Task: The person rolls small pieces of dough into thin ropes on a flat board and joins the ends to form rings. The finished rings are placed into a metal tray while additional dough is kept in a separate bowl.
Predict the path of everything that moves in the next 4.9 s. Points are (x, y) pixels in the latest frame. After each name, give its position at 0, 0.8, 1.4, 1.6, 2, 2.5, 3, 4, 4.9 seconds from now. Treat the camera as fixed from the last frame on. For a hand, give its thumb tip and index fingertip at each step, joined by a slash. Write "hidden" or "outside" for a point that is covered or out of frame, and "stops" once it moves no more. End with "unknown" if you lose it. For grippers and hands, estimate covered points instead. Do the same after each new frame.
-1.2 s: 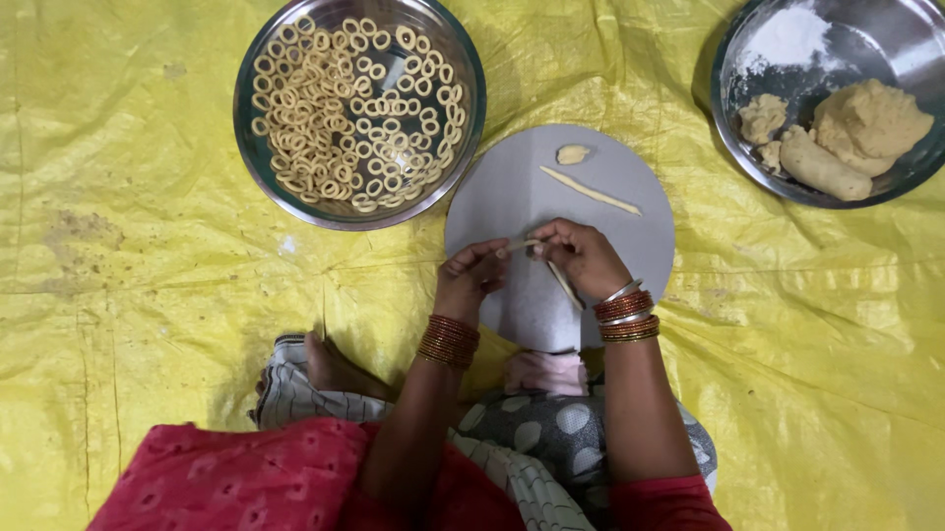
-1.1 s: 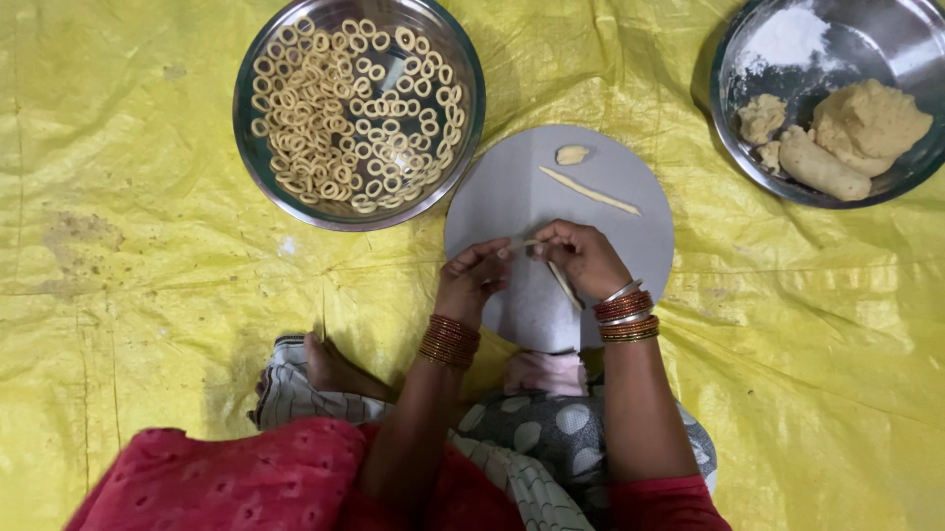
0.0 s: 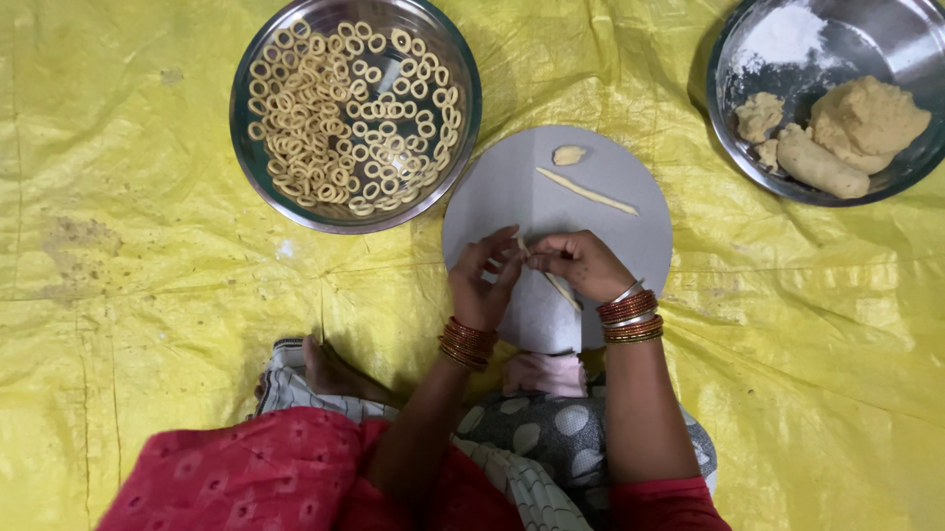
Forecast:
small dough ring: hidden hidden (504, 244) (517, 247) (522, 257) (506, 270) (504, 271) (438, 186) hidden
left hand: (520, 259)/(512, 228) (517, 255)/(528, 241) (501, 257)/(489, 223) (511, 259)/(500, 229) (514, 262)/(506, 232) (506, 261)/(509, 236) (501, 266)/(502, 237) (415, 178)/(406, 160) (389, 51)/(378, 31)
right hand: (536, 262)/(523, 258) (536, 266)/(528, 266) (550, 247)/(545, 240) (548, 249)/(551, 243) (558, 239)/(552, 235) (556, 239)/(551, 226) (550, 240)/(550, 226) (552, 241)/(552, 225) (589, 216)/(581, 205)

